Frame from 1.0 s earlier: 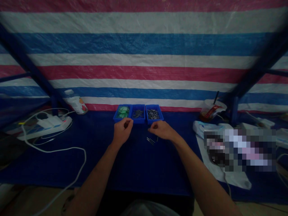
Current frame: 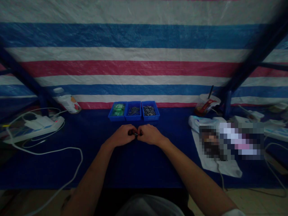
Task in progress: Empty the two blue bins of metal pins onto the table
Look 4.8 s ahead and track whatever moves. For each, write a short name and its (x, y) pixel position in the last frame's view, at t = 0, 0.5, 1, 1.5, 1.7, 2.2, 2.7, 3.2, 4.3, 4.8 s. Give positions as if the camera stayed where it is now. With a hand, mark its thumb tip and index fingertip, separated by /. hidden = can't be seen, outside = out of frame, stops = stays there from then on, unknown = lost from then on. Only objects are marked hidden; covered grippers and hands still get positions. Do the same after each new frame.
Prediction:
thin metal pin: (136, 134) (137, 129) (137, 125) (138, 130) (138, 130) (138, 130) (138, 130) hidden hidden hidden
thin metal pin: (155, 136) (155, 136) (155, 136) (155, 136) (155, 136) (155, 136) (155, 136) (155, 136) (138, 122) (141, 116)
left hand: (133, 136)/(138, 135) (135, 126)/(136, 129) (133, 123)/(134, 126) (134, 127)/(136, 128) (134, 127)/(136, 128) stops
right hand: (140, 137)/(139, 136) (140, 131)/(137, 130) (140, 117)/(139, 119) (139, 120)/(139, 117) (139, 119)/(138, 116) (142, 127)/(138, 126) (139, 133)/(139, 130) (152, 133)/(152, 132) (141, 123)/(136, 122) (142, 114)/(144, 119)

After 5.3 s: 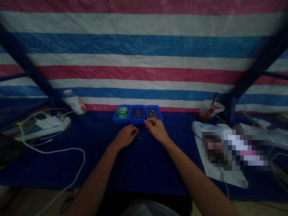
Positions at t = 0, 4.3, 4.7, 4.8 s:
right hand: (145, 120)/(144, 123) (141, 140)/(137, 137) stops

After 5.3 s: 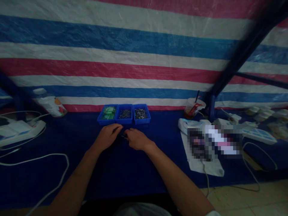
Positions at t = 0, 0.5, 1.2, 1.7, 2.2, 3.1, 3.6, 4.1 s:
thin metal pin: (124, 137) (124, 138) (124, 137) (125, 137) (124, 134) (126, 120) (142, 115) hidden
left hand: (122, 127)/(124, 129) (121, 138)/(123, 137) (122, 137)/(123, 137) (122, 137)/(123, 138) (122, 136)/(122, 137) (125, 134)/(126, 135) (123, 130)/(124, 132) (124, 128)/(124, 127)
right hand: (129, 138)/(125, 136) (128, 137)/(125, 136) (127, 137)/(125, 136) (128, 136)/(126, 136) (126, 132)/(125, 133) (129, 120)/(130, 118) (143, 112)/(143, 117) (125, 125)/(127, 133)

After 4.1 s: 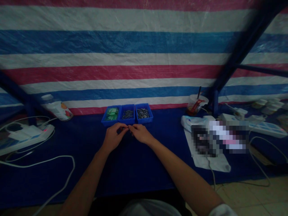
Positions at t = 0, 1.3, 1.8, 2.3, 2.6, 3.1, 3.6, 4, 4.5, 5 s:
blue plastic bin: (128, 114) (128, 114) (128, 114) (128, 112) (125, 109) (130, 115) (132, 113) (130, 114) (130, 114) (127, 121)
pile of dark metal pins: (128, 114) (128, 114) (128, 114) (128, 112) (126, 110) (132, 120) (133, 119) (130, 121) (130, 121) (128, 129)
left hand: (127, 128)/(128, 128) (125, 126)/(126, 126) (126, 125)/(125, 117) (129, 122)/(131, 120) (129, 120)/(130, 117) (130, 129)/(132, 127) (130, 133)/(133, 126) (128, 133)/(123, 125) (130, 133)/(123, 124) (134, 139)/(125, 121)
right hand: (128, 125)/(131, 133) (137, 116)/(136, 119) (129, 125)/(130, 128) (129, 125)/(130, 127) (136, 117)/(135, 120) (138, 113)/(142, 108) (138, 112)/(141, 107) (136, 113)/(141, 107) (135, 115)/(143, 106) (132, 122)/(136, 112)

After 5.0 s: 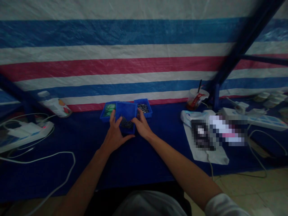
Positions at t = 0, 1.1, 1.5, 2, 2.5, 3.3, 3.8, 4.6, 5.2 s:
pile of dark metal pins: (126, 124) (128, 129) (128, 130) (129, 130) (129, 130) (129, 131) (129, 131) (128, 132) (134, 139)
left hand: (134, 134)/(124, 116) (132, 133)/(127, 116) (132, 133)/(126, 117) (131, 133)/(126, 117) (130, 132)/(126, 117) (130, 132)/(127, 119) (130, 133)/(126, 119) (130, 132)/(123, 122) (130, 132)/(122, 123)
right hand: (131, 118)/(135, 107) (134, 123)/(131, 113) (133, 123)/(132, 113) (132, 124)/(132, 112) (132, 125)/(132, 113) stops

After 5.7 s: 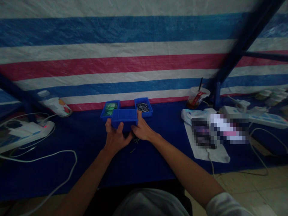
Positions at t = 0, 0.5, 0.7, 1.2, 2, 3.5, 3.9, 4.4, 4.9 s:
blue plastic bin: (124, 118) (127, 116) (130, 114) (134, 116) (126, 108) stops
pile of dark metal pins: (135, 139) (130, 137) (130, 137) (130, 137) (130, 137) (127, 142) (119, 146) (123, 146) (130, 141)
left hand: (130, 131)/(122, 124) (123, 129)/(112, 119) (121, 128)/(111, 114) (130, 133)/(130, 122) (130, 115)/(124, 115) (131, 146)/(128, 125) (127, 152)/(119, 124) (109, 114)/(107, 106) (123, 119)/(121, 114)
right hand: (133, 126)/(130, 113) (134, 123)/(132, 112) (135, 121)/(137, 107) (140, 116)/(145, 107) (179, 130)/(180, 123) (124, 140)/(124, 126) (118, 144)/(115, 132) (118, 151)/(116, 145) (148, 106)/(150, 103)

